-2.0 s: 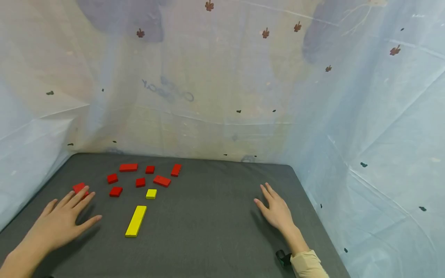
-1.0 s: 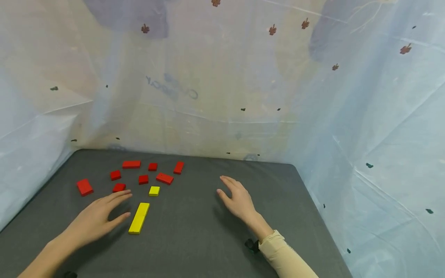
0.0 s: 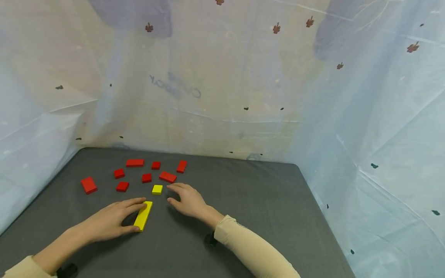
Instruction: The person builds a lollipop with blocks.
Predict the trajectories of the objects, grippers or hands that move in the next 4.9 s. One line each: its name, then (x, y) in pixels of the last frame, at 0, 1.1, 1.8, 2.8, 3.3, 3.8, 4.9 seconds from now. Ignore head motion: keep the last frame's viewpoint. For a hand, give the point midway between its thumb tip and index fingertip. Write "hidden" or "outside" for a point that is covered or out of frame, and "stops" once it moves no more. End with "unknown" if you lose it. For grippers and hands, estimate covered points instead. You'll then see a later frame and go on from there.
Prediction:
long yellow block: (143, 216) (143, 216) (143, 216) (168, 207) (194, 210) (203, 222) (204, 223)
small yellow square block: (157, 189) (157, 189) (157, 190) (187, 187) (207, 188) (213, 196) (208, 201)
left hand: (141, 220) (141, 221) (141, 222) (165, 213) (191, 216) (201, 227) (201, 229)
right hand: (164, 193) (155, 191) (155, 192) (186, 188) (206, 190) (211, 198) (206, 201)

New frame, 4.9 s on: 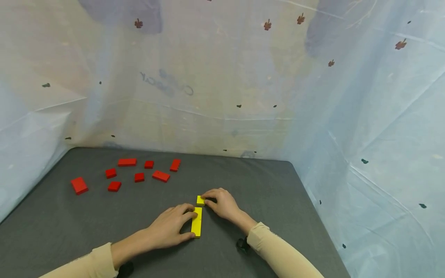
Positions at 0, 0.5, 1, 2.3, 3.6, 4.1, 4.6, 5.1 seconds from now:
red rectangular block: (161, 176) (161, 176) (161, 176) (161, 176) (162, 176) (162, 177) (166, 178) (180, 179)
left hand: (194, 227) (193, 229) (193, 229) (186, 215) (155, 176) (155, 178) (160, 179) (173, 182)
right hand: (199, 199) (197, 201) (196, 203) (198, 201) (192, 222) stops

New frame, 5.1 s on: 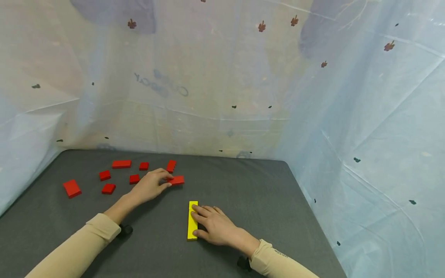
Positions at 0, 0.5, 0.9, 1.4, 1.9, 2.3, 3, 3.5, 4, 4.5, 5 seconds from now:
red rectangular block: (175, 181) (188, 187) (192, 192) (193, 196) stops
left hand: (169, 183) (181, 191) (185, 195) (187, 199) (187, 201) (186, 201) (181, 195) (155, 180) (135, 178) stops

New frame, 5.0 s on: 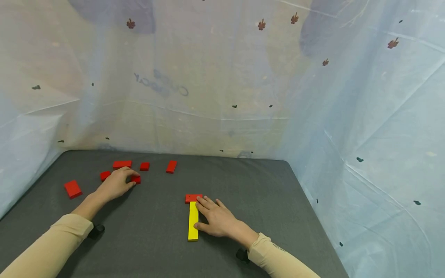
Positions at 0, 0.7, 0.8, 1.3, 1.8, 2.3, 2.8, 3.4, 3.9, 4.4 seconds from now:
small red square block: (136, 180) (152, 178) (155, 178) (170, 182) (181, 184) (190, 189) stops
left hand: (134, 181) (150, 179) (153, 179) (168, 183) (180, 186) (187, 190) (188, 192) unknown

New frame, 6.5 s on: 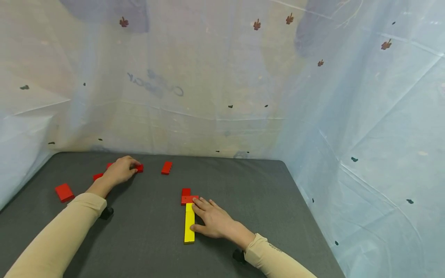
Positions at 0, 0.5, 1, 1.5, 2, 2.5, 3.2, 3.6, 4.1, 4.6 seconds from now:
small red square block: (139, 168) (142, 166) (152, 165) (169, 168) (185, 175) (195, 184) (194, 191) stops
left hand: (135, 168) (138, 167) (147, 166) (166, 170) (181, 176) (191, 186) (192, 192) (192, 192) (192, 192) (189, 186)

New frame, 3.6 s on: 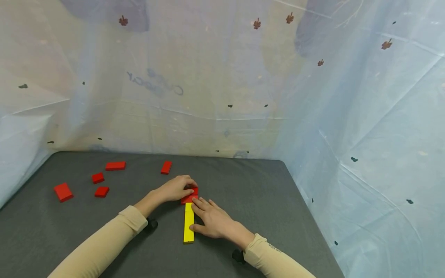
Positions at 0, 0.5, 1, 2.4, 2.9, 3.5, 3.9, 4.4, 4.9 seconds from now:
red rectangular block: (166, 168) (166, 168) (166, 168) (167, 168) (168, 171) (170, 180) (170, 186) (174, 188) (177, 190)
left hand: (192, 191) (191, 192) (188, 186) (165, 169) (167, 172) (168, 182) (168, 187) (173, 191) (175, 192)

